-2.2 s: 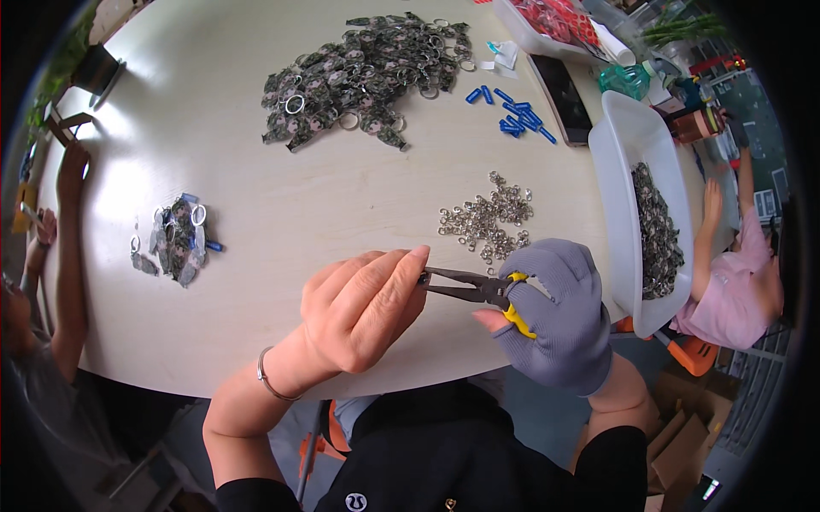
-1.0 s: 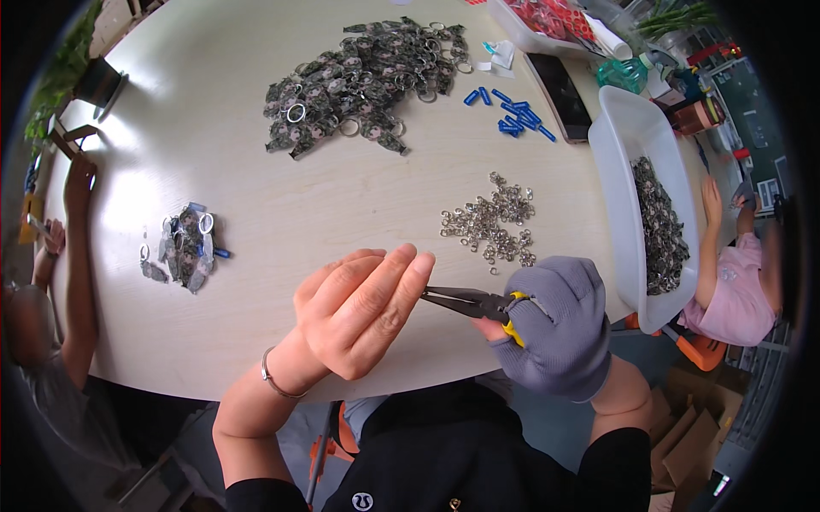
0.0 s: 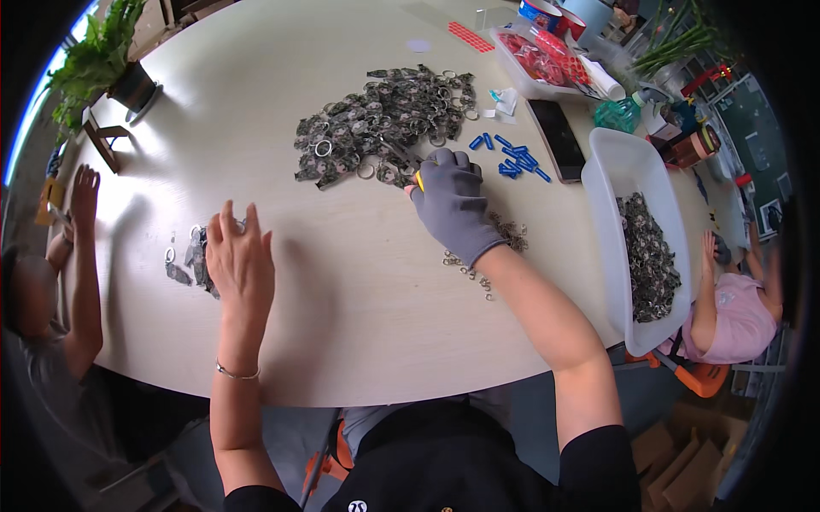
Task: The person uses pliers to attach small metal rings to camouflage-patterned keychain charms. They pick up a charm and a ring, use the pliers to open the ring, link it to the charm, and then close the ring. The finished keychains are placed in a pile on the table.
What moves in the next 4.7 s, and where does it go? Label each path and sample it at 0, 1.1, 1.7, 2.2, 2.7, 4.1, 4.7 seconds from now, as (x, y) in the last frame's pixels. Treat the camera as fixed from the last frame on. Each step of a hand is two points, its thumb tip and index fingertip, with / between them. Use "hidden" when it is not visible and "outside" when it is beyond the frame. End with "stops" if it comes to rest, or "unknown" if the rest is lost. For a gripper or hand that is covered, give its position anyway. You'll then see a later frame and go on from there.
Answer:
yellow-handled pliers: (415, 172) (451, 228) (440, 224) (435, 221) (447, 213) (445, 254) (450, 256)
camouflage keychain charm: (396, 173) (378, 249) (374, 246) (370, 245) (384, 255) (392, 276) (413, 294)
small metal ring connector: hidden hidden hidden hidden (402, 235) (430, 279) (434, 286)
left hand: (261, 228)/(251, 210) (392, 244)/(398, 236) (389, 244)/(396, 235) (385, 243)/(391, 234) (404, 262)/(414, 245) (431, 283)/(431, 269) (426, 287)/(429, 294)
right hand: (411, 191)/(426, 178) (457, 250)/(461, 246) (450, 244)/(454, 236) (442, 245)/(447, 236) (447, 245)/(452, 240) (444, 279)/(454, 263) (442, 285)/(449, 275)

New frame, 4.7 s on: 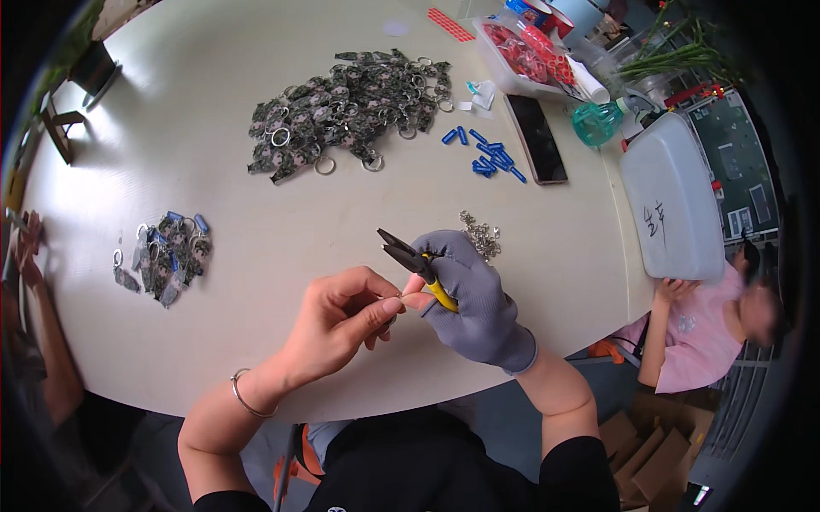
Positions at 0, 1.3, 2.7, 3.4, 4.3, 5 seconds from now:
yellow-handled pliers: (420, 265) (408, 252) (405, 255) (423, 245) (446, 275) (440, 267)
camouflage keychain charm: (386, 320) (355, 307) (364, 315) (351, 307) (383, 299) (365, 283)
small blue tag: hidden (397, 287) (392, 288) (390, 280) (388, 288) (377, 279)
left hand: (394, 300)/(396, 306) (380, 295)/(382, 288) (383, 291)/(379, 280) (372, 277)/(356, 261) (396, 304)/(398, 273) (385, 288)/(381, 262)
right hand: (411, 296)/(419, 286) (413, 290)/(424, 277) (408, 288)/(425, 268) (420, 289)/(445, 266) (466, 279)/(464, 259) (447, 290)/(453, 271)

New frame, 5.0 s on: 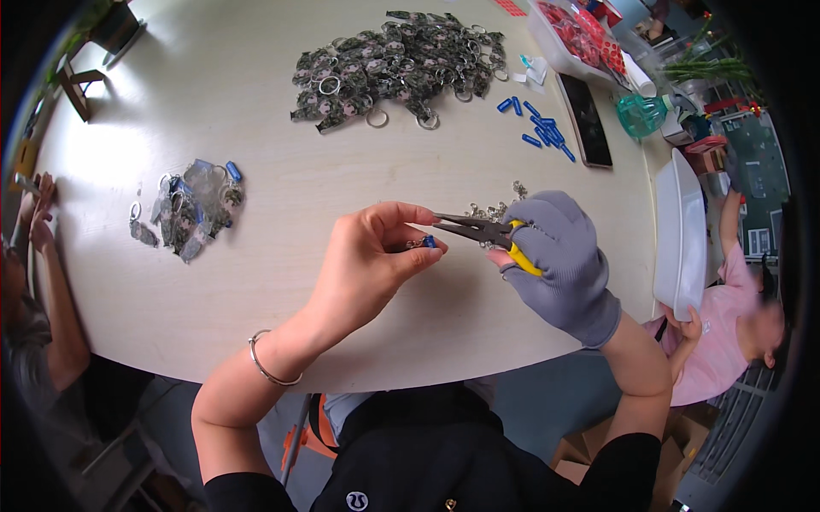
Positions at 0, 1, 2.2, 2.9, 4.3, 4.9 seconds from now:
yellow-handled pliers: (497, 234) (450, 198) (473, 188) (427, 229) (460, 214) (501, 278)
camouflage keychain charm: (415, 244) (424, 241) (418, 246) (413, 252) (405, 253) (439, 259)
left hand: (438, 251)/(434, 224) (427, 244)/(434, 226) (433, 250)/(424, 237) (439, 245)/(433, 226) (438, 253)/(441, 234) (432, 267)/(440, 250)
right hand: (501, 259)/(512, 240) (444, 233)/(457, 221) (462, 222)/(469, 212) (450, 232)/(449, 202) (462, 232)/(472, 212) (487, 309)/(517, 289)

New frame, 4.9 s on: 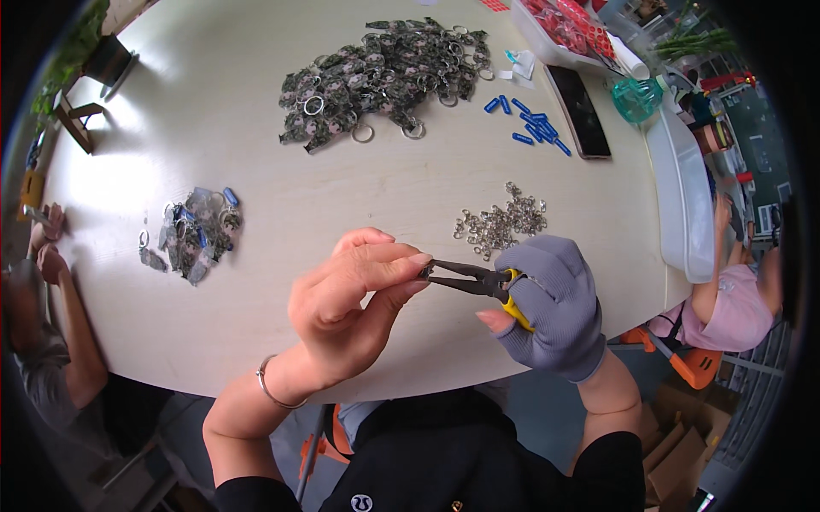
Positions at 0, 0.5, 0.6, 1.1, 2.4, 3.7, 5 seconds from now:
yellow-handled pliers: (493, 284) (489, 297) (491, 301) (498, 283) (494, 291) (548, 150) (520, 188)
camouflage keychain charm: hidden hidden hidden hidden hidden (335, 127) (425, 262)
left hand: (419, 279)/(422, 263) (416, 280)/(423, 262) (416, 284)/(423, 265) (417, 277)/(424, 254) (411, 275)/(422, 259) (341, 137)/(331, 118) (452, 273)/(457, 255)
right hand: (481, 316)/(510, 295) (475, 326)/(504, 308) (476, 327)/(504, 312) (488, 303)/(515, 291) (490, 306)/(519, 294) (542, 178)/(547, 175) (514, 222)/(519, 215)

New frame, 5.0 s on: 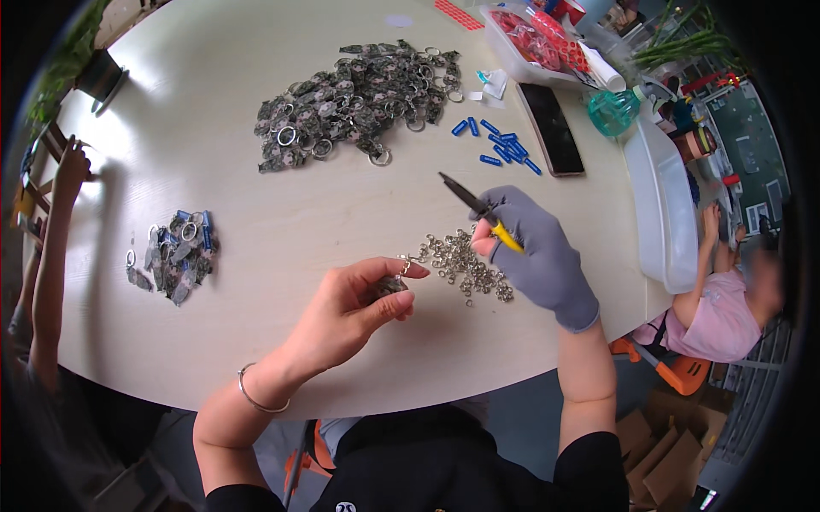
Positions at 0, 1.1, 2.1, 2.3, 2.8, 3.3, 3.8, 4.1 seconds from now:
yellow-handled pliers: (484, 211) (418, 263) (452, 262) (458, 245) (497, 147) (434, 248) (428, 253) (431, 255)
camouflage keychain charm: (389, 287) (395, 307) (408, 295) (406, 292) stops
small blue tag: (491, 160) (491, 160) (491, 160) (491, 160) (487, 165) (422, 284) stops
small metal ring connector: (406, 265) (414, 286) (422, 288) (416, 288) (411, 279) hidden hidden hidden
left hand: (414, 297)/(421, 279) (422, 318)/(432, 296) (410, 303)/(414, 287) (404, 296)/(407, 288) (399, 289)/(402, 281) (402, 293)/(407, 281) (399, 296)/(409, 282) (408, 296)/(412, 280)
right hand: (478, 245)/(484, 238) (427, 288)/(436, 271) (423, 290)/(431, 278) (448, 259)/(451, 248) (492, 173)/(501, 166) (440, 289)/(451, 273) stops

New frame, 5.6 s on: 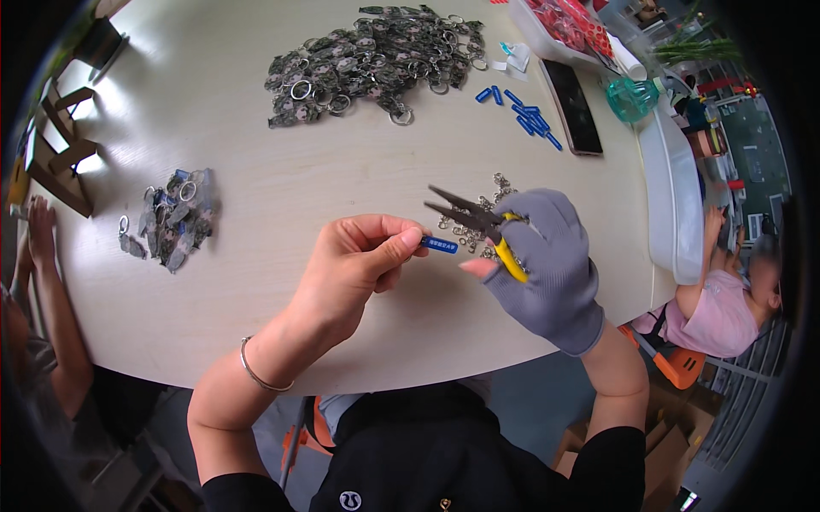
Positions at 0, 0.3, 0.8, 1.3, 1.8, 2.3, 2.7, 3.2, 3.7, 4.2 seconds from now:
yellow-handled pliers: (488, 224) (485, 255) (492, 262) (499, 274) (487, 288) (487, 297) (487, 299) (490, 289) (490, 295) (494, 278)
camouflage keychain charm: (419, 243) (416, 236) (435, 240) (431, 252) (429, 265) (431, 271) (429, 270) (426, 268) (426, 271) (421, 260)
left hand: (416, 229)/(424, 239) (412, 222)/(421, 231) (436, 263)/(431, 223) (421, 254)/(427, 234) (417, 264)/(429, 243) (412, 268)/(432, 246) (406, 268)/(427, 245) (408, 265)/(426, 238) (406, 266)/(426, 239) (410, 265)/(421, 242)
right hand: (472, 268)/(501, 244) (479, 277)/(507, 266) (486, 283)/(513, 277) (495, 292)/(521, 278) (473, 317)/(502, 302) (476, 312)/(501, 303) (482, 317)/(501, 306) (481, 312)/(508, 299) (477, 313)/(506, 302) (489, 299)/(516, 282)

